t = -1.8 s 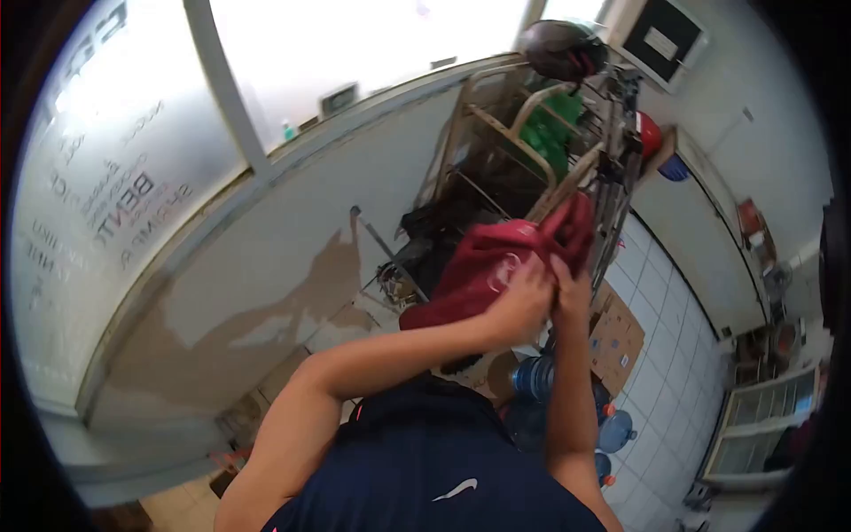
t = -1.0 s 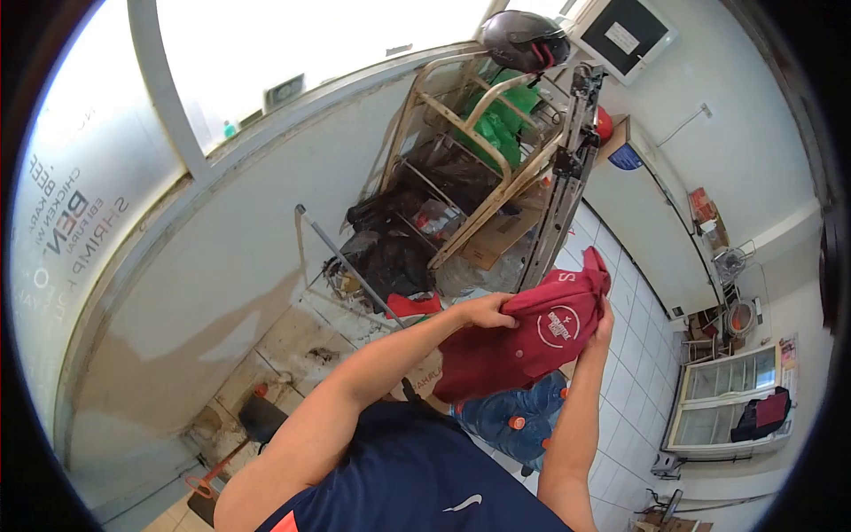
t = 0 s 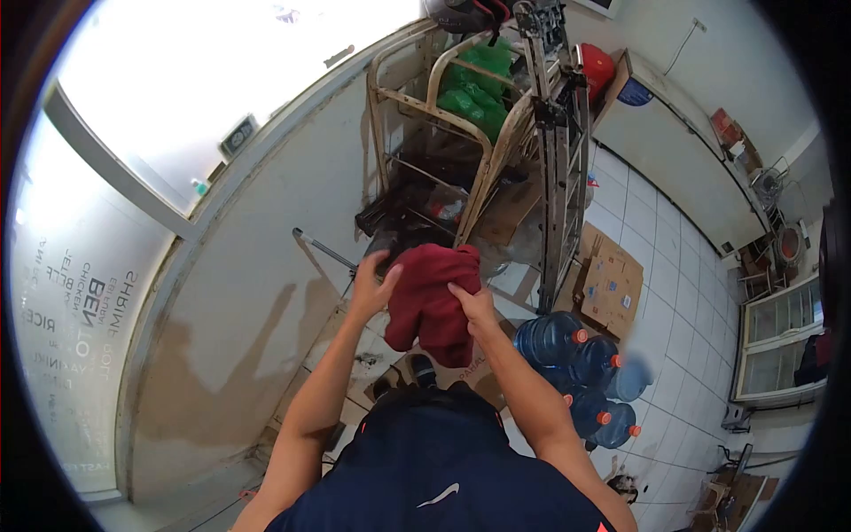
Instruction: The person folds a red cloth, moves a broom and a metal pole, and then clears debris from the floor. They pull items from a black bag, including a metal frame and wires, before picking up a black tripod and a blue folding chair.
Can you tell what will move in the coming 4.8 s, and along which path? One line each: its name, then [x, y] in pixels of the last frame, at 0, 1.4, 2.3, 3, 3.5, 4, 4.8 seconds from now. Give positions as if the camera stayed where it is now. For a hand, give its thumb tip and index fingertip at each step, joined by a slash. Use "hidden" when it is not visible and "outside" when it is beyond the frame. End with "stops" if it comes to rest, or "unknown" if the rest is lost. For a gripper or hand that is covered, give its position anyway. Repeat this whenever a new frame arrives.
dark red cloth: [432, 301] [298, 371] [326, 389] [322, 391] [319, 376] [311, 371] [338, 365]
dark blue folding chair: [392, 209] [392, 209] [384, 204] [435, 232] [432, 260] [466, 342] [471, 384]
left hand: [398, 271]/[384, 252] [291, 366]/[277, 362] [320, 373]/[307, 375] [315, 380]/[308, 379] [318, 366]/[300, 365] [310, 371]/[296, 362] [343, 365]/[333, 354]
right hand: [449, 286]/[454, 275] [429, 311]/[441, 311] [366, 204]/[395, 218] [432, 250]/[435, 249] [440, 288]/[446, 284] [462, 383]/[478, 379] [450, 414]/[462, 410]

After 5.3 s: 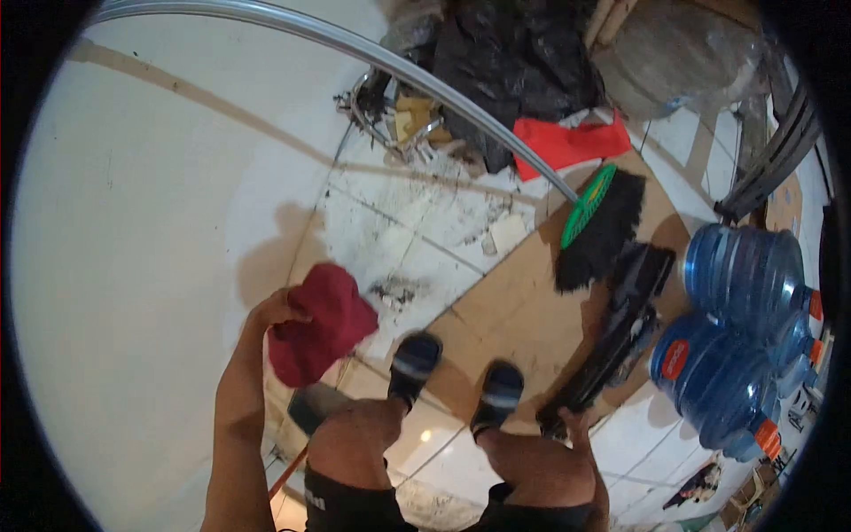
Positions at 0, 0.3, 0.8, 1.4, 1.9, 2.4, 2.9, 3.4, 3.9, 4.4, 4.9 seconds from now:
dark red cloth: [323, 323] [323, 307] [323, 307] [323, 307] [322, 317] [262, 255] hidden hidden hidden hidden hidden
dark blue folding chair: [614, 335] [617, 332] [621, 315] stops
green broom with silver handle: [425, 82] [425, 82] [532, 74] [643, 101] [487, 30] [439, 10] stops
left hand: [308, 323]/[309, 294] [311, 275]/[302, 245] [578, 51]/[561, 29] [334, 253]/[325, 195] [319, 313]/[317, 290] [217, 266]/[223, 223] unknown
right hand: [560, 410]/[573, 394] [573, 400]/[588, 391] [633, 383]/[653, 373] [618, 81]/[629, 87] [514, 98]/[551, 67] [532, 418]/[586, 316] unknown

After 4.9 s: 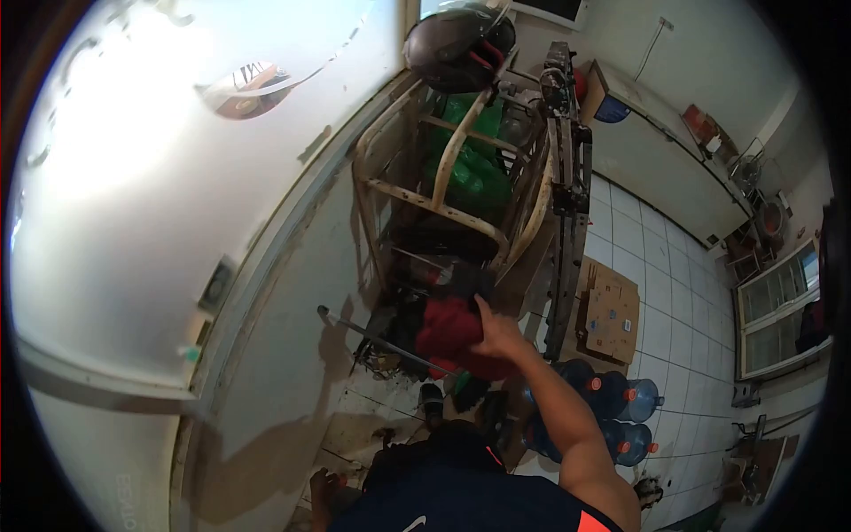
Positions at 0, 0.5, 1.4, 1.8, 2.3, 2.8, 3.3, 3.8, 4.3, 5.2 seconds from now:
dark red cloth: [456, 336] [502, 347] outside outside outside outside outside outside outside hidden
left hand: [324, 467]/[325, 470] [448, 392]/[444, 340] [465, 502]/[469, 489] [484, 531]/[477, 522] outside outside [687, 525]/[675, 529] [677, 518]/[669, 520] outside outside
right hand: [472, 347]/[479, 307] [511, 368]/[510, 335] outside outside outside outside outside unknown

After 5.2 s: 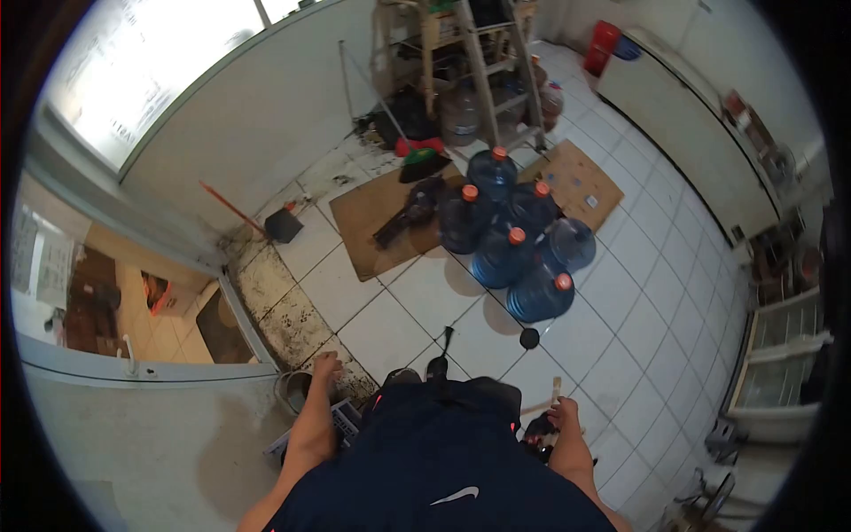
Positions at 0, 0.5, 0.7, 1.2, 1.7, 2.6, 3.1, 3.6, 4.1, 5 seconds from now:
green broom with silver handle: [382, 104] [382, 104] [382, 104] [382, 104] [382, 104] [385, 93] [419, 94] [413, 99] [413, 101] [408, 97]
left hand: [335, 351]/[334, 353] [318, 308]/[317, 313] [288, 270]/[287, 274] [267, 212]/[267, 218] [296, 99]/[298, 103] [385, 78]/[384, 77] [388, 106]/[382, 102] [372, 106]/[372, 108] [379, 90]/[382, 91] [382, 108]/[382, 103]
right hand: [558, 397]/[558, 399] [492, 271]/[495, 277] [451, 217]/[452, 220] [423, 156]/[425, 161] [384, 167]/[386, 174] [391, 103]/[397, 98] [403, 93]/[407, 92] [404, 92]/[409, 91] [409, 96]/[413, 94] [411, 100]/[412, 102]

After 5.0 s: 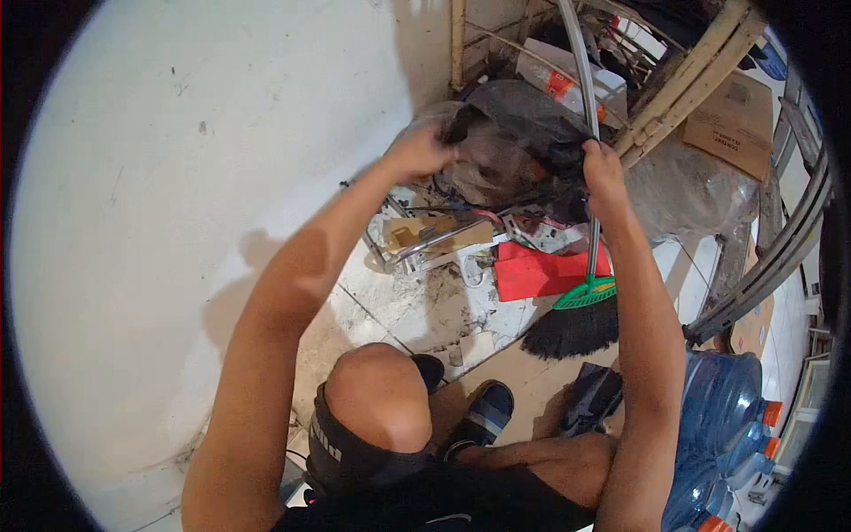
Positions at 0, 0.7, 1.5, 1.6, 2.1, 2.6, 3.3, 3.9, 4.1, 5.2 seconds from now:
green broom with silver handle: [592, 133] [598, 168] stops
black plastic bag: [512, 149] [540, 150] [550, 188] [568, 203] [575, 308] [529, 328] [546, 366] [573, 323] [585, 329] [501, 305]
chrome metal frame: [406, 233] [406, 233] [406, 233] [406, 233] [406, 233] [406, 233] [406, 233] [406, 233] [406, 233] [393, 203]
left hand: [459, 155]/[448, 128] [443, 131]/[444, 139] [546, 57]/[558, 83] [568, 48]/[577, 67] [526, 231]/[527, 240] [412, 333]/[428, 299] [479, 347]/[450, 361] [606, 263]/[587, 275] [635, 261]/[616, 273] [427, 234]/[419, 222]
right hand: [584, 142]/[576, 144] [654, 118]/[639, 115] [644, 173]/[646, 174] [667, 179]/[667, 180] [660, 255]/[661, 251] [640, 330]/[651, 295] [680, 376]/[677, 358] [668, 366]/[676, 358] [667, 364]/[684, 352] [546, 403]/[549, 394]

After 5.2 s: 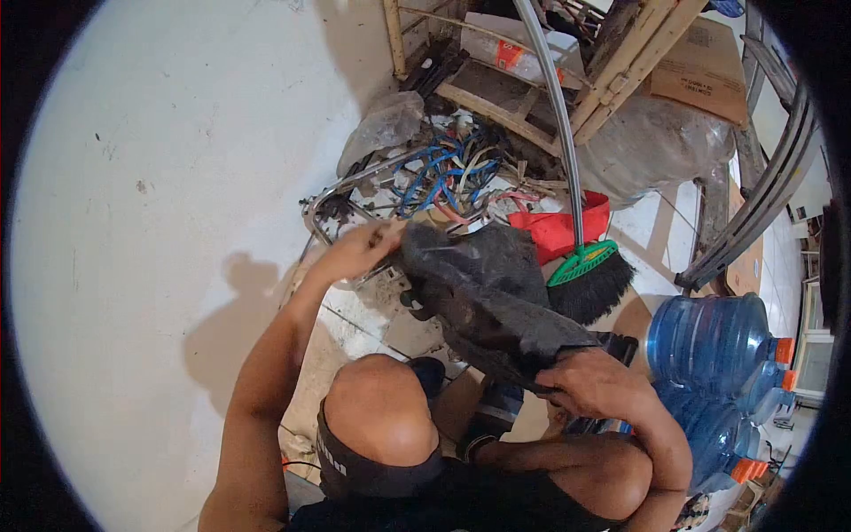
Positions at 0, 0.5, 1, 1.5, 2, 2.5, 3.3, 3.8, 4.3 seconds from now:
black plastic bag: [489, 299] [491, 303] [484, 303] [484, 307] [480, 307] [499, 303] [502, 294] [504, 307] [635, 389]
chrome metal frame: [356, 213] [351, 261] [309, 306] [325, 318] [344, 328] stops
clear plastic bag: [383, 128] [383, 128] [383, 128] [383, 128] [383, 128] [392, 124] [513, 203] [513, 203] hidden
black tripod: [343, 197] [343, 197] [343, 197] [343, 197] [343, 197] [343, 197] [389, 124] [304, 101] [330, 80]
left hand: [396, 241]/[387, 228] [316, 318]/[311, 325] [295, 377]/[290, 385] [340, 399]/[331, 389] [316, 279]/[302, 272] [392, 150]/[373, 124] [380, 155]/[365, 142] [298, 118]/[284, 110] [201, 96]/[231, 54]
right hand: [555, 396]/[557, 385] [561, 395]/[569, 386] [561, 381]/[566, 373] [567, 377]/[573, 371] [567, 378]/[579, 371] [574, 381]/[579, 375] [573, 378]/[584, 373] [572, 371]/[571, 349] [657, 314]/[716, 236]

